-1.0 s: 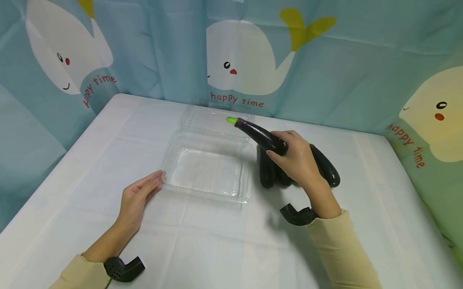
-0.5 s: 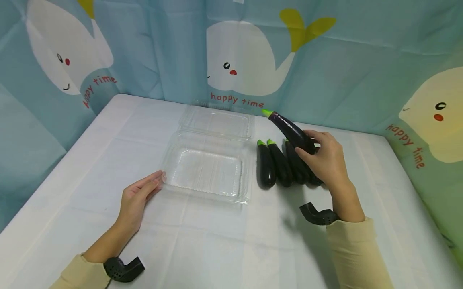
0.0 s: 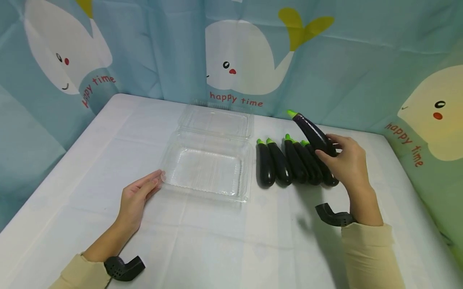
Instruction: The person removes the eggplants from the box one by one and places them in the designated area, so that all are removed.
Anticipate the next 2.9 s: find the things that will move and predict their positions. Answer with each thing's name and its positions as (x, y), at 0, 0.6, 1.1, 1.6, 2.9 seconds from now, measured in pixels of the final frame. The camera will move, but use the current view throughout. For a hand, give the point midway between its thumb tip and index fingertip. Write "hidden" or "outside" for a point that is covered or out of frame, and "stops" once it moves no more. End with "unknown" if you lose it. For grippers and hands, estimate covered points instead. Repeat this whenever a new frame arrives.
dark purple eggplant with green stem: (314, 134) (336, 145) (337, 152) (336, 156) (334, 161)
right hand: (332, 143) (353, 153) (354, 158) (353, 164) (357, 161)

